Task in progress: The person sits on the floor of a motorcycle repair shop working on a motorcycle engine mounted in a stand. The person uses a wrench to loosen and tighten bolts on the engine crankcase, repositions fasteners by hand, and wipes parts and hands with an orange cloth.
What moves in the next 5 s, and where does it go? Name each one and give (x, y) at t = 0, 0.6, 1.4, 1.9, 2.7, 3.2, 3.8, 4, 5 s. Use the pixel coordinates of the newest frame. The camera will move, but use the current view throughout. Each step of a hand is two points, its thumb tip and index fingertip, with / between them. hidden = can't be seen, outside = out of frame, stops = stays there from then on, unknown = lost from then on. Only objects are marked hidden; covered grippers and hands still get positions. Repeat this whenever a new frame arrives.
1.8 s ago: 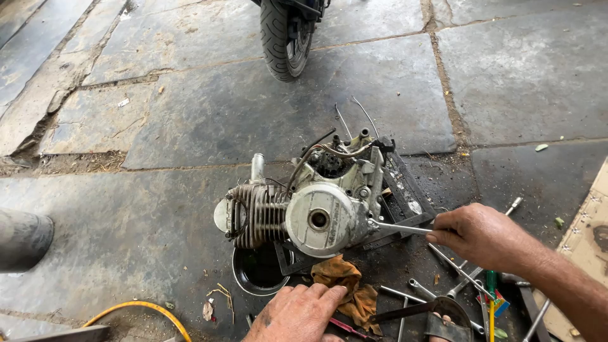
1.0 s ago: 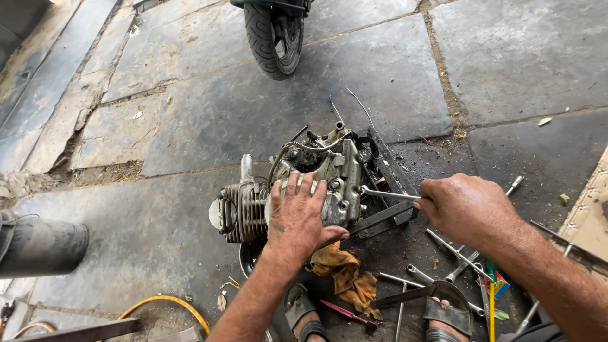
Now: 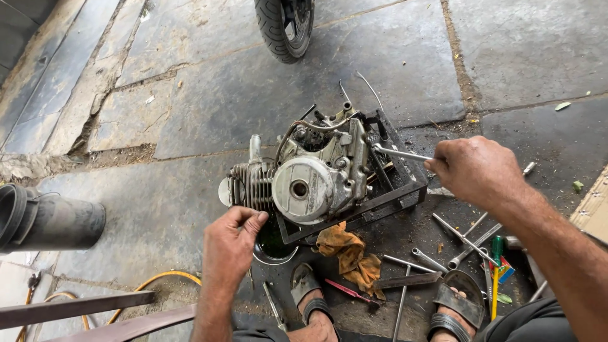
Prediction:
silver double-ended ring wrench: (421, 158) (399, 184) (393, 153) (460, 69) (433, 177) (400, 181) (384, 139) (383, 137) (410, 165)
left hand: (263, 215)/(260, 221) (297, 231)/(282, 223) (302, 240)/(270, 192) (300, 241)/(268, 192) (334, 287)/(319, 226) (331, 285)/(318, 224) (343, 284)/(330, 222) (343, 288)/(332, 227) (319, 283)/(302, 224)
right hand: (428, 164)/(444, 171) (406, 188)/(420, 189) (404, 160)/(406, 163) (449, 105)/(443, 104) (435, 186)/(438, 184) (402, 192)/(405, 191) (386, 147)/(362, 139) (383, 140)/(366, 140) (412, 167)/(408, 166)

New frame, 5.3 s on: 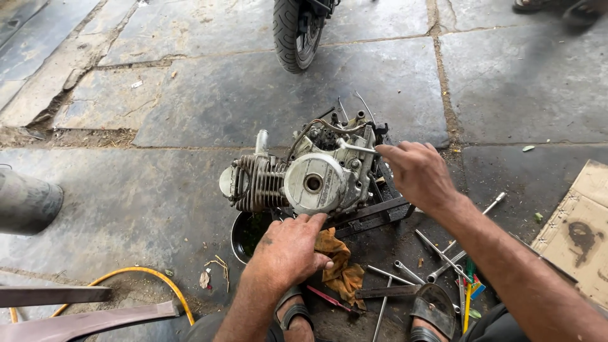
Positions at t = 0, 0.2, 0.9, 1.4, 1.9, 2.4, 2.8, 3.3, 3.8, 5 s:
silver double-ended ring wrench: (380, 152) (383, 143) (396, 186) (396, 186) (387, 200) (384, 191) (402, 190) (403, 200) (398, 202) (403, 206)
left hand: (333, 269)/(320, 215) (333, 268)/(322, 216) (329, 273)/(318, 218) (332, 275)/(319, 221) (332, 275)/(321, 222) (321, 266)/(305, 214) (323, 266)/(310, 212) (328, 266)/(315, 212) (308, 250)/(292, 198) (276, 226)/(254, 185)
right hand: (386, 156)/(380, 153) (386, 144)/(384, 143) (394, 186)/(409, 196) (391, 186)/(404, 191) (381, 197)/(392, 214) (387, 197)/(384, 203) (396, 186)/(393, 193) (403, 202)/(405, 203) (404, 206)/(396, 201) (397, 203)/(395, 201)

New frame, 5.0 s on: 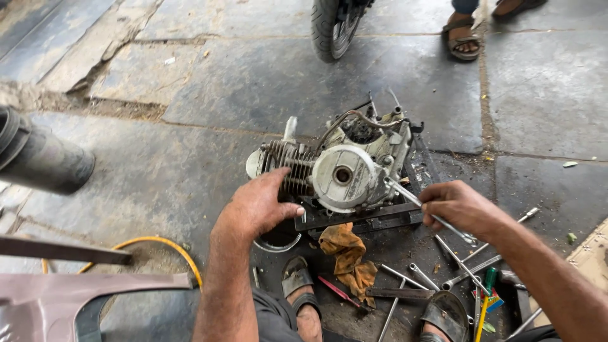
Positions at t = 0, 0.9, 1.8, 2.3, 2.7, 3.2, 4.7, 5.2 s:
silver double-ended ring wrench: (429, 211) (425, 209) (430, 205) (427, 201) (454, 177) (447, 183) (455, 175) (447, 183)
left hand: (300, 215)/(282, 171) (374, 237)/(355, 173) (389, 226)/(344, 171) (388, 228)/(350, 167) (383, 228)/(352, 161) (332, 173)/(314, 147) (346, 174)/(327, 146) (348, 180)/(331, 147)
right hand: (424, 207)/(420, 205) (426, 209)/(417, 203) (432, 205)/(421, 200) (429, 203)/(421, 198) (456, 173)/(445, 169) (449, 178)/(440, 176) (456, 166)/(446, 163) (442, 186)/(434, 185)

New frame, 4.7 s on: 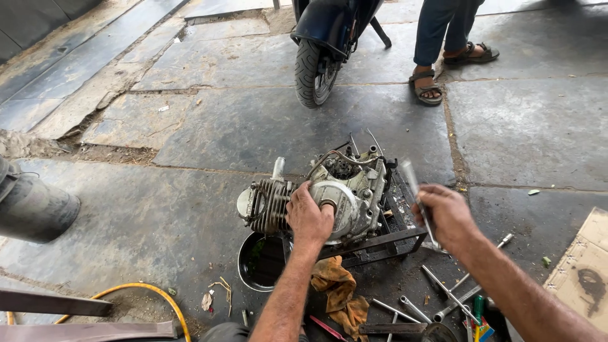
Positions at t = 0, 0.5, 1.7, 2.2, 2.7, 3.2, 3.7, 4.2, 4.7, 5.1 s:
silver double-ended ring wrench: (420, 204) (414, 212) (401, 224) (396, 225) (388, 227) (395, 243) (388, 257) (385, 248) stops
left hand: (324, 207)/(305, 182) (325, 212)/(309, 182) (314, 201)/(304, 180) (309, 210)/(294, 201) (305, 224)/(302, 220) (298, 218)/(299, 220) stops
right hand: (419, 196)/(411, 193) (410, 215)/(403, 214) (399, 224)/(389, 220) (394, 220)/(388, 219) (386, 219)/(383, 221) (393, 239)/(388, 236) (385, 247)/(381, 252) (377, 243)/(378, 246) (380, 246)/(380, 248) (374, 246)/(375, 250)

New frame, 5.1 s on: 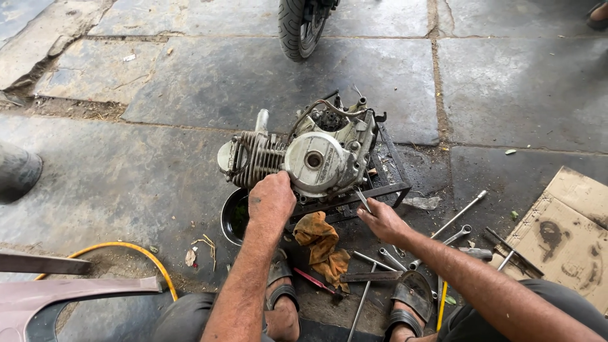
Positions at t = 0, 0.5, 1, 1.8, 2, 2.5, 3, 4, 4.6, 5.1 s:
silver double-ended ring wrench: (371, 211) (368, 218) (364, 217) (366, 216) (368, 213) (399, 193) (370, 211) (379, 195) (366, 187) (365, 183)
left hand: (284, 184)/(281, 185) (286, 184)/(277, 170) (343, 200)/(308, 136) (345, 198)/(310, 137) (344, 198)/(310, 138) (343, 198)/(308, 135) (344, 201)/(309, 137) (344, 196)/(299, 135) (333, 190)/(284, 130) (314, 165)/(278, 132)
right hand: (361, 212)/(361, 216) (369, 206)/(358, 222) (364, 207)/(360, 223) (359, 213)/(358, 226) (367, 207)/(365, 225) (394, 181)/(384, 180) (363, 223)/(358, 233) (374, 197)/(371, 206) (368, 192)/(366, 197) (370, 193)/(368, 196)

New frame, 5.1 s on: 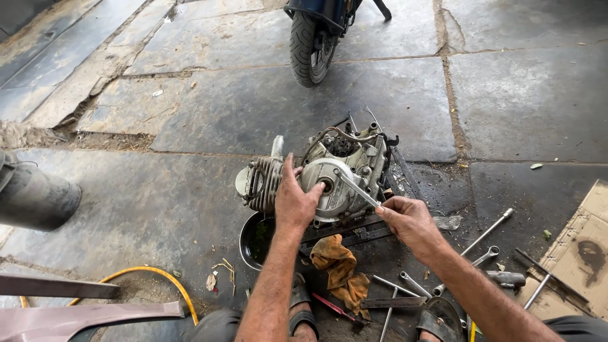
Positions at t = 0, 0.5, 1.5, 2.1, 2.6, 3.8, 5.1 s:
silver double-ended ring wrench: (373, 201) (373, 200) (360, 207) (360, 205) (395, 197) (427, 184) (405, 202)
left hand: (322, 185)/(287, 155) (299, 170)/(283, 151) (319, 183)/(284, 162) (314, 182)/(287, 162) (321, 185)/(289, 163) (325, 189)/(296, 164) (328, 190)/(300, 166)
right hand: (379, 212)/(377, 215) (379, 217)/(375, 210) (370, 222)/(365, 202) (371, 216)/(366, 202) (404, 207)/(401, 202) (426, 187)/(420, 184) (391, 199)/(382, 190)

